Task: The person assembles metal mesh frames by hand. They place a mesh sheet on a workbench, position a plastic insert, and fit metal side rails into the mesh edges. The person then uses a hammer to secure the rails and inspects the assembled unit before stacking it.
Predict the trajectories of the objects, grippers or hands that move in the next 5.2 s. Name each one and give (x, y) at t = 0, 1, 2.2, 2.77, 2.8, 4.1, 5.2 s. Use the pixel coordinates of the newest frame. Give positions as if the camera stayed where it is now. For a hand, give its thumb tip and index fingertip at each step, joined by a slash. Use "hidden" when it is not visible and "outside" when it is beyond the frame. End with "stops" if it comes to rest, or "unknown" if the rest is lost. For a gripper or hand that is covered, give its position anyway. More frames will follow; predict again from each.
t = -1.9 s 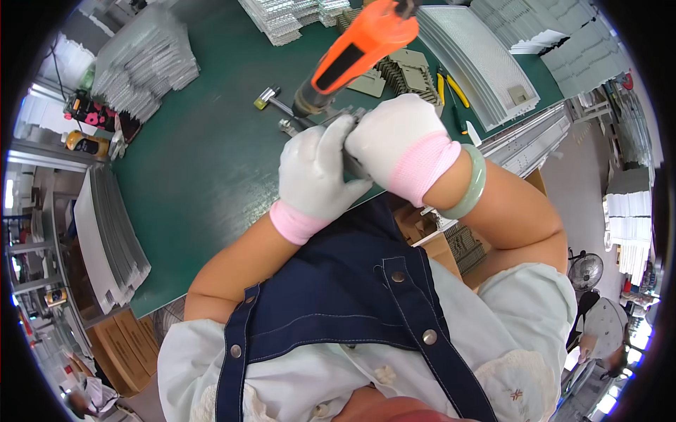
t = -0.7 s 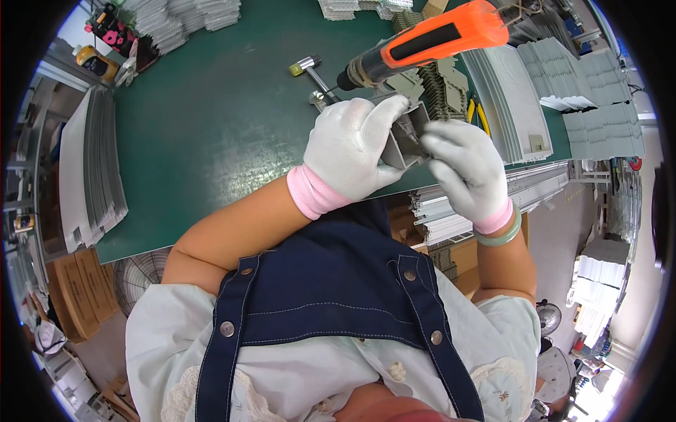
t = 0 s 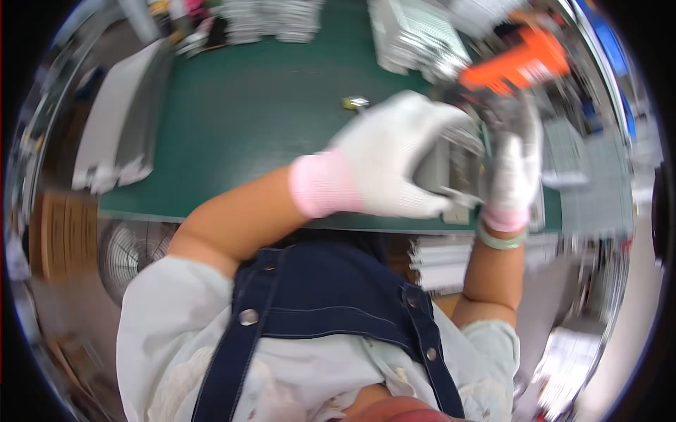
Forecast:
gray box-shaped housing: (452, 167) hidden (564, 62) stops
fine silver mesh sheet: (114, 116) (123, 100) (303, 133) (305, 136) (304, 136) (304, 136) (308, 141)
left hand: (439, 195)/(468, 120) (86, 143)/(75, 134) (278, 124)/(270, 107) outside outside outside outside
right hand: (511, 125)/(512, 90) (381, 171)/(389, 154) (322, 186)/(326, 149) (317, 194)/(325, 158) (317, 194)/(325, 158) (316, 187)/(324, 152) outside

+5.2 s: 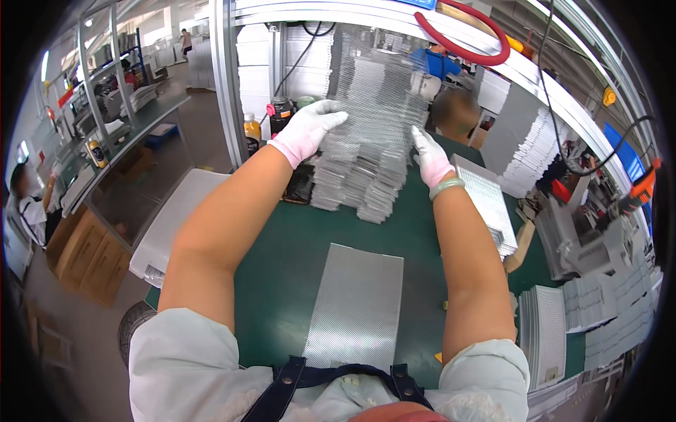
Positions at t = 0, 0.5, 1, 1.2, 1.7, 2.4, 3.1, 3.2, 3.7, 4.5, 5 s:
coarse notched mesh sheet: (378, 95) (410, 116) (441, 113) (430, 112) (371, 287) (355, 320) (355, 322) (354, 322) (354, 315) stops
shiny notched mesh sheet: (488, 206) (488, 206) (488, 206) (488, 206) (488, 206) (488, 206) (488, 206) (488, 206) (488, 206) (488, 206) (471, 199)
left hand: (344, 112)/(343, 110) (335, 124)/(346, 135) (334, 149)/(340, 142) (332, 147)/(332, 135) (340, 296)/(311, 270) (333, 326)/(308, 307) (327, 322)/(308, 307) (326, 319)/(314, 299) (331, 323)/(326, 302) (332, 329)/(328, 301) (331, 331)/(327, 303)
right hand: (411, 130)/(416, 128) (434, 127)/(432, 126) (449, 125)/(447, 126) (462, 147)/(459, 144) (409, 318)/(416, 313) (382, 347)/(397, 342) (384, 350)/(401, 343) (385, 351)/(404, 340) (378, 354)/(385, 328) (380, 295)/(392, 276) (474, 195)/(487, 202)

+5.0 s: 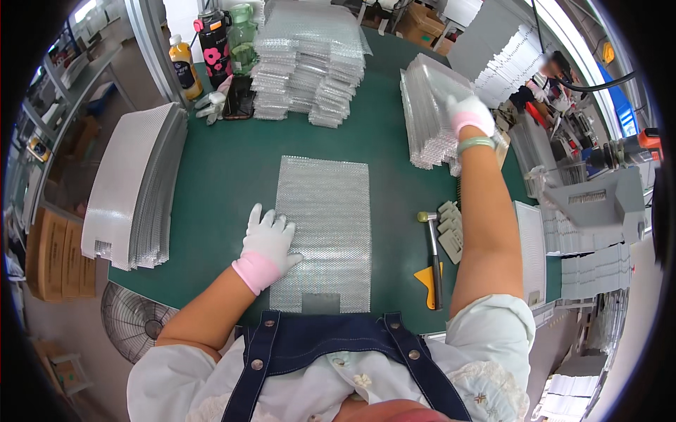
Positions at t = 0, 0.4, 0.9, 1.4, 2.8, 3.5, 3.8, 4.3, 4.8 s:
shiny notched mesh sheet: (449, 100) (452, 101) (468, 96) (494, 88) (318, 262) (318, 257) (320, 260) (333, 269) (330, 295)
left hand: (298, 257)/(289, 224) (299, 255)/(288, 223) (300, 253)/(287, 228) (302, 244)/(290, 209) (299, 271)/(267, 249) (298, 274)/(270, 257) (296, 278)/(267, 254) (304, 311)/(293, 292) (290, 338)/(273, 330)
right hand: (450, 98)/(464, 107) (454, 95)/(476, 104) (492, 101)/(505, 110) (495, 144)/(501, 134) (351, 282)/(377, 266) (349, 281)/(374, 263) (352, 284)/(380, 270) (322, 326)/(343, 295) (457, 315)/(458, 299)

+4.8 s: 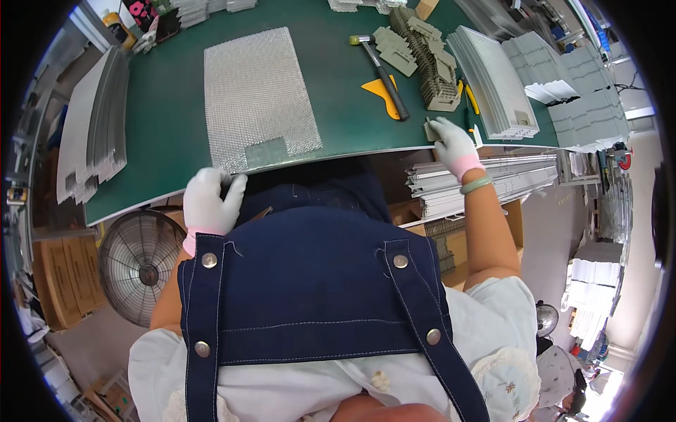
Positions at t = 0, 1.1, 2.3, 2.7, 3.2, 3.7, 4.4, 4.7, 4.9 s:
shiny notched mesh sheet: (257, 97) (252, 119) (257, 120) (261, 115) (270, 108) (285, 123) (269, 114) (278, 112) (280, 116)
gray-green plastic insert: (434, 131) (272, 182) (273, 179) (285, 171) (284, 161) (299, 176) (296, 167) stops
left hand: (243, 182)/(226, 183) (242, 173)/(258, 171) (261, 177)/(267, 187) (258, 156)/(255, 153) (282, 140)/(287, 108) (293, 153)/(297, 120) (272, 181)/(265, 131) (260, 194)/(256, 148) (258, 200)/(246, 151)
right hand: (440, 141)/(434, 123) (285, 179)/(275, 176) (302, 161)/(297, 166) (297, 180)/(296, 193) (292, 157)/(285, 172) (307, 172)/(300, 183) (337, 194)/(331, 195) (377, 170)/(375, 167) (389, 174)/(389, 172)

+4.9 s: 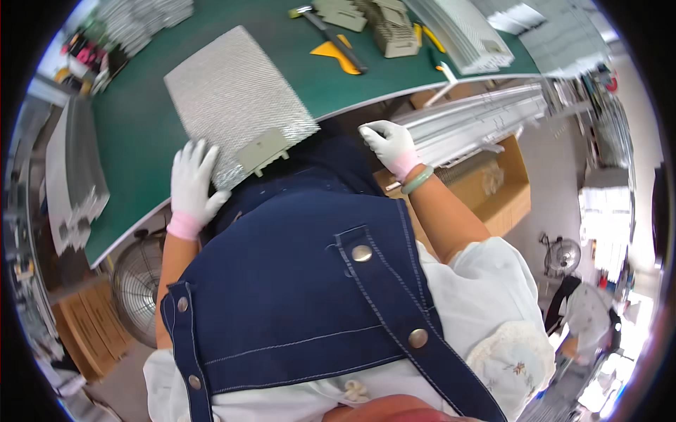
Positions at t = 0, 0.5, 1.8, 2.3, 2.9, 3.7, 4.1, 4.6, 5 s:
bendable aluminum frame rail: hidden (459, 148) (329, 200) (293, 218) (289, 203) (294, 197) (281, 211) (292, 221) (307, 211)
left hand: (235, 189)/(212, 146) (217, 183)/(206, 147) (50, 172)/(98, 150) (228, 192)/(224, 186) (223, 181)/(222, 181) (172, 238)/(172, 241) (209, 174)/(224, 174) (223, 190)/(234, 195) (220, 263)/(220, 250)
right hand: (364, 131)/(365, 130) (444, 146)/(451, 160) (488, 131)/(486, 125) (336, 141)/(338, 86) (314, 120)/(325, 94) (320, 125)/(318, 119) (316, 136)/(311, 127) (325, 145)/(324, 147) (327, 140)/(322, 137)

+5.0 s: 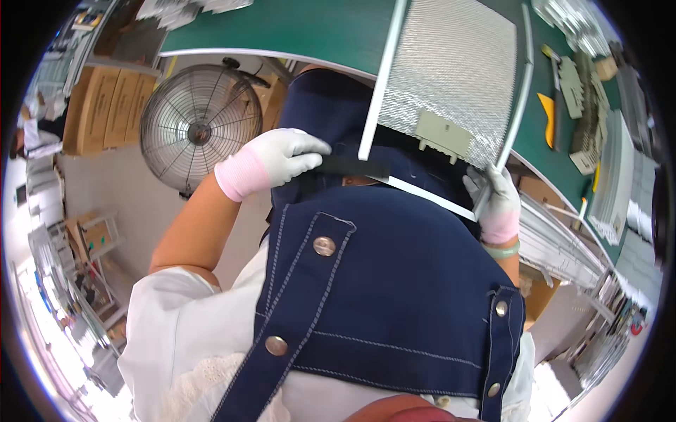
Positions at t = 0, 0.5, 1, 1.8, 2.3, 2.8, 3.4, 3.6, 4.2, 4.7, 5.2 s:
left hand: (314, 164)/(320, 152) (257, 250)/(267, 245) (269, 272)/(283, 264) (262, 277)/(280, 270) (260, 265)/(281, 259) (245, 199)/(252, 193) (259, 257)/(269, 263) (264, 257)/(273, 263) (263, 262)/(273, 267) (262, 251)/(272, 256) (259, 251)/(267, 255)

